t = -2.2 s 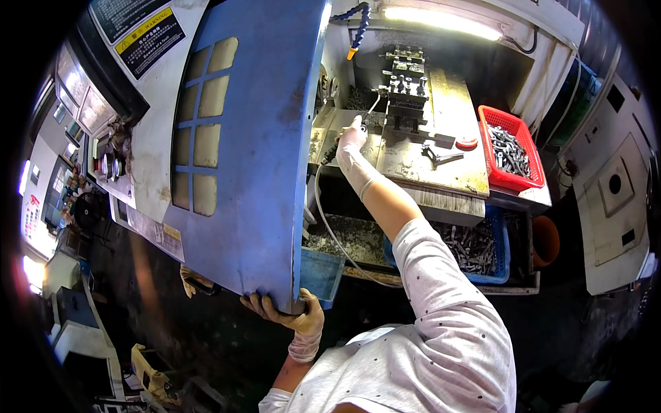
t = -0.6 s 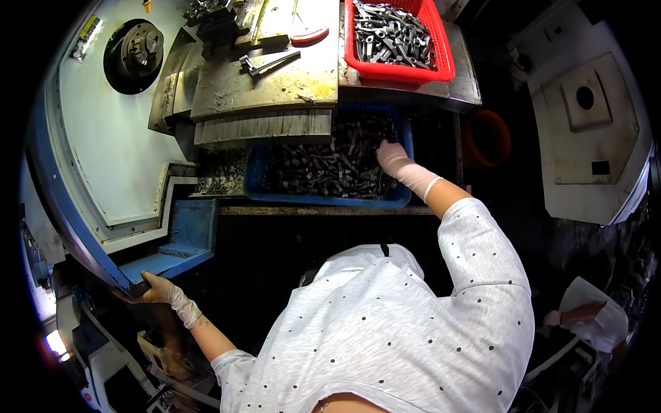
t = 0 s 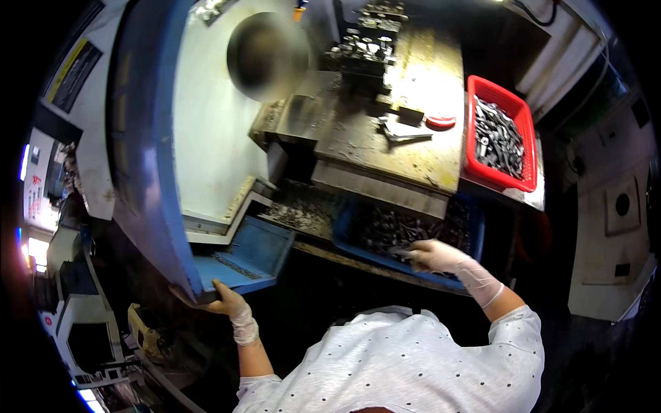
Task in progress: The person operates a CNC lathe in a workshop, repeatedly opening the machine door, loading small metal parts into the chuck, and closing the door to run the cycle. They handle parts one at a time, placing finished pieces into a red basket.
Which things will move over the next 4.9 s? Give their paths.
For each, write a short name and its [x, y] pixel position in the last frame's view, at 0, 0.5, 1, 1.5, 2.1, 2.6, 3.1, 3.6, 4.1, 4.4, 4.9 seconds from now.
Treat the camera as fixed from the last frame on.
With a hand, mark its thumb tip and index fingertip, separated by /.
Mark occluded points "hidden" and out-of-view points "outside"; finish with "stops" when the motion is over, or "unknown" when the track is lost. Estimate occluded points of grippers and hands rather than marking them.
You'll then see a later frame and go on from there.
left hand: [210, 281]/[181, 289] [221, 283]/[186, 293] [234, 292]/[206, 302] [173, 293]/[139, 289] [72, 181]/[67, 164] [87, 185]/[72, 177] [131, 258]/[118, 260] [314, 402]/[316, 402] [190, 341]/[190, 337] [168, 315]/[171, 316] [177, 338]/[181, 338]
right hand: [413, 257]/[411, 258] [287, 58]/[280, 63] [286, 59]/[291, 63] [289, 63]/[294, 54] [325, 57]/[329, 53] [319, 47]/[320, 44] [258, 221]/[256, 208] [284, 294]/[283, 294] [233, 233]/[237, 224] [217, 233]/[221, 230] [155, 221]/[155, 223]

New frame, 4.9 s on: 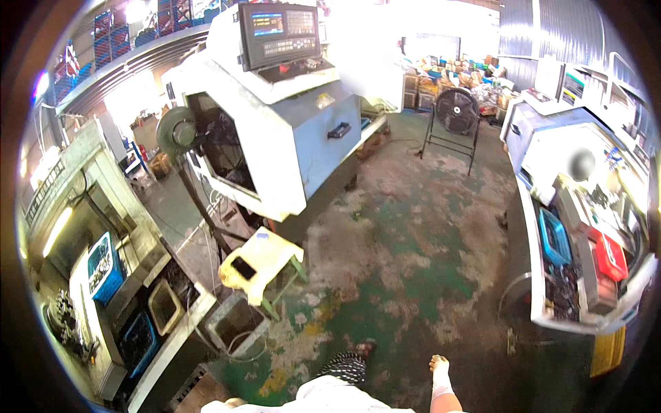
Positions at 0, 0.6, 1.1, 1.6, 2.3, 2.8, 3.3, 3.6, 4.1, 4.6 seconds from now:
small machined metal fitting: hidden hidden hidden [590, 196] [580, 188] [609, 264] hidden hidden hidden hidden
green air blow gun with hose: hidden hidden hidden hidden hidden hidden [549, 302] [595, 233] [579, 179] [579, 182]
left hand: [249, 379]/[250, 379] [497, 199]/[499, 191] [529, 146]/[527, 129] [523, 143]/[526, 136] [524, 141]/[525, 131] stops
right hand: [435, 356]/[432, 357] [504, 293]/[501, 297] [565, 178]/[564, 176] [592, 192]/[590, 195] [577, 183]/[578, 188] [606, 262]/[613, 264] [545, 300]/[545, 307] [596, 231]/[599, 234] [586, 179]/[581, 177] [583, 184]/[578, 182]

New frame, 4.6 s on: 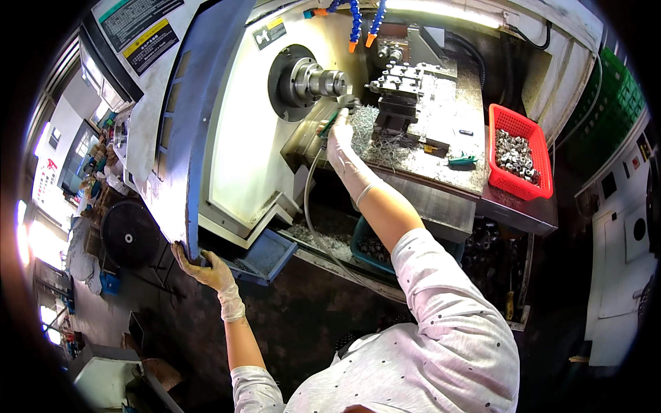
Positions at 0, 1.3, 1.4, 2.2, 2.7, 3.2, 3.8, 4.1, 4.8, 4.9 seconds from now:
small metal fitting blank: hidden hidden hidden [418, 241] [353, 246] [356, 86] [332, 84] [342, 83] [350, 80] [343, 82]
left hand: [200, 253]/[177, 247] [200, 244]/[175, 240] [198, 251]/[172, 248] [200, 253]/[173, 249] [201, 260]/[174, 257] [206, 261]/[182, 257] [211, 275]/[188, 262] [115, 185]/[101, 172] [119, 142]/[114, 131] [111, 138]/[114, 124]
right hand: [346, 108]/[331, 115] [491, 276]/[503, 277] [463, 264]/[479, 253] [418, 243]/[418, 235] [369, 243]/[360, 244] [357, 84]/[361, 82] [330, 84]/[344, 82] [340, 80]/[355, 81] [350, 79]/[364, 83] [342, 85]/[354, 81]

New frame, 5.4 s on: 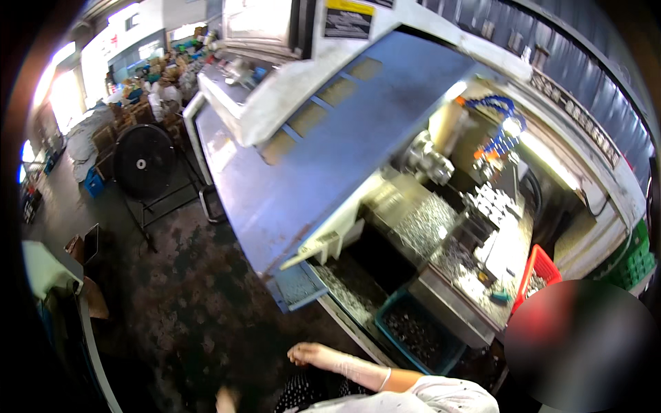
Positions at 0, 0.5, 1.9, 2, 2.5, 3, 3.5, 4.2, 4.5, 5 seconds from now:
right hand: [293, 353]/[288, 357] [196, 385]/[199, 387] unknown

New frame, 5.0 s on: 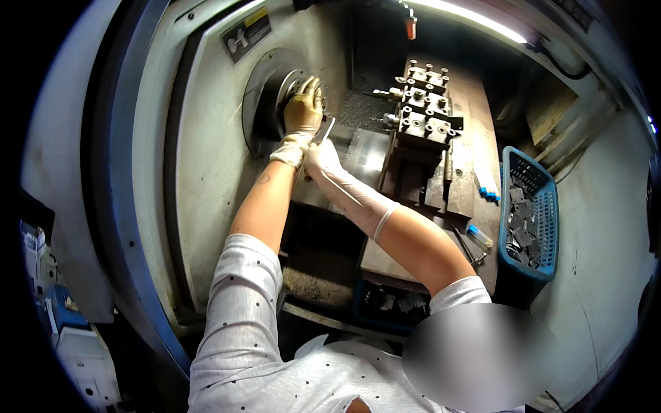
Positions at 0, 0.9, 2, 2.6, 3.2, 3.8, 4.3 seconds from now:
long metal hex key: [324, 137] [338, 138] [346, 126] [351, 105] [338, 135] [331, 140] [336, 144]
left hand: [320, 88]/[318, 78] [329, 81]/[329, 78] [320, 97]/[320, 83] [322, 100]/[322, 84] [328, 81]/[328, 82] [325, 81]/[320, 70] [323, 144]/[300, 122]
right hand: [307, 141]/[310, 149] [319, 168]/[326, 165] [338, 125]/[341, 127] [355, 91]/[358, 95] [329, 161]/[321, 163] [345, 115]/[338, 119] [327, 110]/[327, 105]

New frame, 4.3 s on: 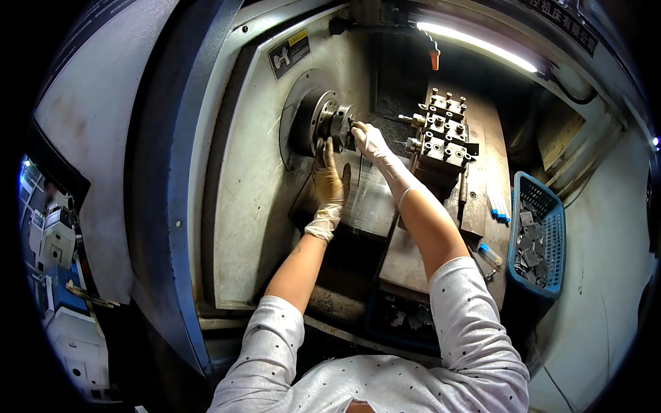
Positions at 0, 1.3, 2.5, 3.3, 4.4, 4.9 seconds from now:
square metal plate with holes: hidden hidden [428, 322] [391, 318] [370, 172] [340, 127]
left hand: [348, 162]/[329, 139] [329, 132]/[340, 120] [432, 304]/[438, 290] [387, 328]/[385, 321] [366, 182]/[354, 180] [338, 127]/[333, 105]
right hand: [353, 131]/[352, 127] [512, 341]/[512, 332] [430, 328]/[433, 318] [405, 325]/[398, 322] [428, 288]/[420, 277] [461, 335]/[454, 329]

